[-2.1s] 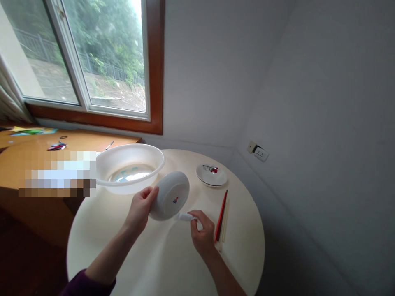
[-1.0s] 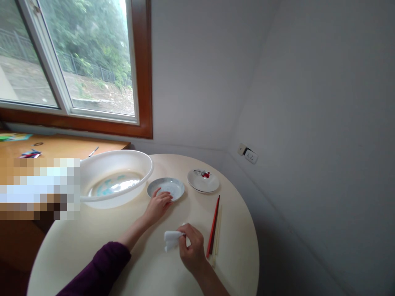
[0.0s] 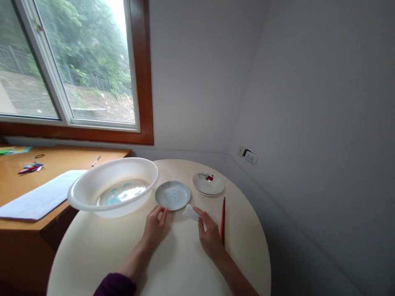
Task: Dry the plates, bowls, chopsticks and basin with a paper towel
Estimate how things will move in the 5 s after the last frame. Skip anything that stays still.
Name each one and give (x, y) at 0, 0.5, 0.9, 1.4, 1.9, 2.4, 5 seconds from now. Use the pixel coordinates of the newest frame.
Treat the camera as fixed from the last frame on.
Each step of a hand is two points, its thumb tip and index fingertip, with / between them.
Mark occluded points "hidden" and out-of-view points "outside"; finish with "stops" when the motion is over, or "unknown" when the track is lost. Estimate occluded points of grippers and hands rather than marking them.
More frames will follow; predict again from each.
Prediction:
white bowl with red flowers: (209, 183) (209, 183) (208, 182) (207, 182) (198, 193) (177, 224) (172, 222)
white paper towel: (191, 212) hidden hidden hidden hidden (168, 236) (183, 232)
left hand: (167, 209)/(169, 214) (165, 207)/(166, 215) (165, 207)/(165, 215) (165, 207)/(165, 215) (166, 208)/(174, 210) (166, 214)/(175, 216) (158, 207)/(175, 207)
right hand: (201, 219)/(193, 208) (202, 190)/(203, 192) (201, 191)/(204, 195) (206, 186)/(206, 188) (200, 213)/(197, 211) (169, 250)/(164, 239) (187, 241)/(184, 242)

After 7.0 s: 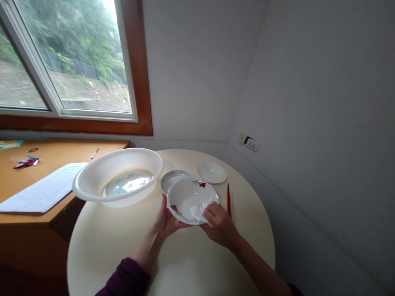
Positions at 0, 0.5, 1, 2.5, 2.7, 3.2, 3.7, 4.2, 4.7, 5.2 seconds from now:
white bowl with red flowers: (193, 201) (189, 200) (184, 200) (182, 218) (181, 216) (179, 207) (185, 206) (195, 182) (182, 179) (181, 179)
white paper towel: (199, 214) (198, 212) (210, 201) hidden hidden (202, 219) (205, 212) (207, 206) (195, 193) (192, 190)
left hand: (168, 192)/(189, 195) (177, 201)/(184, 196) (181, 204)/(183, 203) (179, 202)/(177, 199) (178, 199)/(174, 197) (173, 194)/(169, 197) (171, 194)/(171, 202) (171, 197)/(173, 192) (174, 203)/(168, 188) unknown
right hand: (200, 219)/(204, 223) (203, 217)/(203, 218) (203, 204)/(202, 194) (188, 200)/(178, 205) (186, 205)/(174, 210) (197, 215)/(196, 223) (196, 216)/(194, 215) (203, 192)/(201, 191) (190, 185)/(190, 183) (186, 182)/(189, 183)

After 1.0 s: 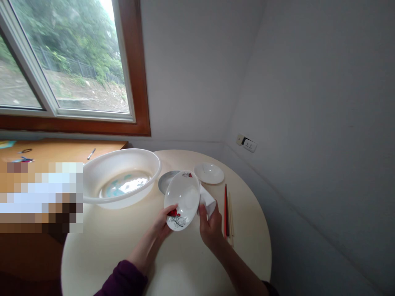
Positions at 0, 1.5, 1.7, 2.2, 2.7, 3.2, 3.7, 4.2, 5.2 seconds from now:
white bowl with red flowers: (182, 201) (179, 219) (178, 217) (176, 208) (183, 207) (193, 183) (180, 180) stops
white paper towel: (208, 201) hidden hidden (200, 219) (203, 212) (205, 207) (193, 194) (190, 191) (209, 174)
left hand: (178, 205)/(181, 204) (177, 203)/(175, 200) (176, 200)/(171, 198) (171, 195)/(167, 198) (169, 195)/(169, 203) (168, 198)/(171, 193) (172, 204)/(165, 188) unknown
right hand: (201, 205)/(200, 195) (185, 201)/(175, 206) (184, 206)/(172, 211) (195, 216)/(194, 224) (194, 217)/(191, 216) (201, 193)/(199, 192) (188, 185)/(188, 184) (184, 183)/(187, 183) (206, 168)/(207, 165)

